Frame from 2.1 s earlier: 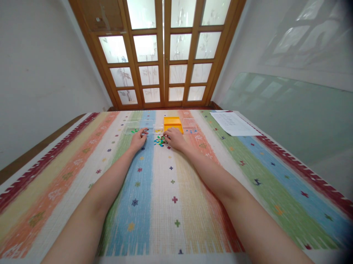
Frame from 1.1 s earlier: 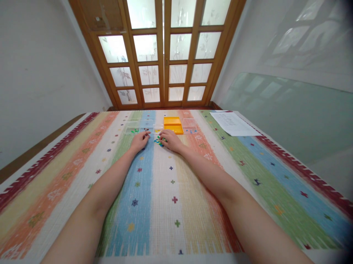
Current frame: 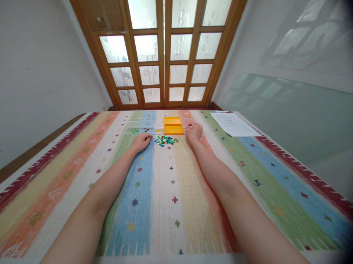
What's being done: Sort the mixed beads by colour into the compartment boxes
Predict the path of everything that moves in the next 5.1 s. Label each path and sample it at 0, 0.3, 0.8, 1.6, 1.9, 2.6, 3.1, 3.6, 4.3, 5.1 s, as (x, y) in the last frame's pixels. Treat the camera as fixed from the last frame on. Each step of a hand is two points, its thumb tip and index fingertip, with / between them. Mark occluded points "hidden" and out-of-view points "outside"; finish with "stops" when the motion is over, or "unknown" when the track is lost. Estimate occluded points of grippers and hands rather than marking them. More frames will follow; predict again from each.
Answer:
right hand: (190, 126)/(189, 126) (185, 126)/(183, 127) (158, 146)/(155, 141) (158, 147)/(156, 147) (158, 145)/(157, 146) (191, 125)/(190, 126) (177, 129)/(175, 129) (160, 146)/(157, 145) (158, 148)/(157, 148) (189, 126)/(188, 126)

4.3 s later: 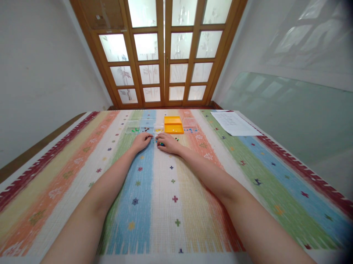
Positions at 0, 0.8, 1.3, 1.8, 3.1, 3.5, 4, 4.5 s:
left hand: (151, 138)/(153, 138) (150, 138)/(153, 138) (150, 138)/(153, 138) (151, 138)/(154, 138) (160, 145)/(162, 145) (158, 146)/(162, 146) (159, 145)/(162, 144) (149, 135)/(152, 134)
right hand: (159, 147)/(157, 148) (189, 125)/(188, 125) (178, 129)/(176, 129) (162, 143)/(163, 143) (165, 137)/(166, 139) stops

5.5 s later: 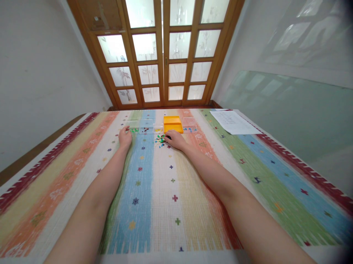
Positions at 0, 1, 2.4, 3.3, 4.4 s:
small blue bead: hidden hidden (164, 137) (170, 131) hidden
left hand: (130, 133)/(130, 127) (137, 133)/(140, 131) (148, 138)/(151, 138) stops
right hand: (164, 138)/(166, 140) (158, 147)/(157, 147) (165, 140)/(165, 141) (170, 132)/(169, 133) (175, 130)/(174, 130)

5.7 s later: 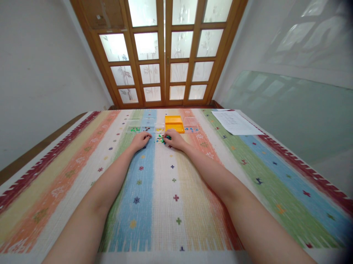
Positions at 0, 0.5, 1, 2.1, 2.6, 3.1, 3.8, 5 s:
left hand: (149, 137)/(152, 138) (149, 138)/(152, 138) (154, 140)/(157, 141) (154, 140)/(157, 140) (154, 140)/(157, 141) (154, 140)/(157, 141) (156, 147)/(158, 147) (143, 132)/(143, 126)
right hand: (165, 139)/(165, 140) (185, 126)/(184, 126) (185, 126)/(183, 126) (166, 143)/(164, 143) (165, 142)/(164, 142) (160, 145)/(159, 145) (165, 138)/(164, 138) (165, 139)/(164, 140)

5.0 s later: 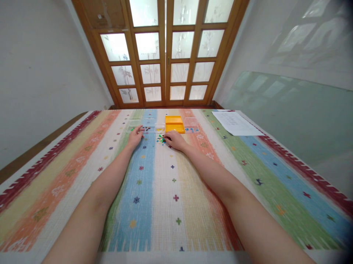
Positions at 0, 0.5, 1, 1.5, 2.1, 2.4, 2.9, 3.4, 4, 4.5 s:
small green bead: hidden hidden hidden (155, 143) (138, 129) (134, 128) hidden hidden hidden hidden
left hand: (144, 132)/(144, 126) (151, 142)/(152, 142) (154, 147)/(155, 147) (154, 145)/(154, 146) (139, 130)/(139, 130) (134, 128)/(134, 127) (138, 131)/(139, 129) (141, 133)/(143, 132) stops
right hand: (165, 139)/(164, 140) (164, 140)/(163, 141) (165, 139)/(164, 140) (165, 139)/(164, 141) (165, 139)/(164, 141) (165, 139)/(164, 141) (164, 140)/(163, 141) (161, 147)/(156, 144) (159, 149)/(155, 148) (162, 142)/(160, 142)

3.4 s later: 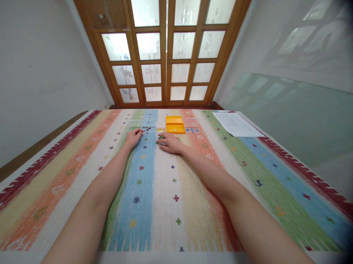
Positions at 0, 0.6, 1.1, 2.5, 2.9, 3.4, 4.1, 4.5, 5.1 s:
left hand: (141, 133)/(144, 132) (142, 133)/(145, 132) (142, 133)/(145, 133) (152, 138)/(155, 138) (156, 141)/(159, 139) (152, 137)/(154, 137) (152, 138)/(155, 138) (152, 138)/(155, 139) (158, 141)/(161, 137)
right hand: (161, 147)/(157, 144) (159, 149)/(156, 148) (162, 142)/(160, 142) (184, 129)/(181, 128) (174, 133)/(171, 133) (160, 145)/(158, 143) (160, 145)/(157, 146) (174, 131)/(173, 131) (181, 128)/(179, 126)

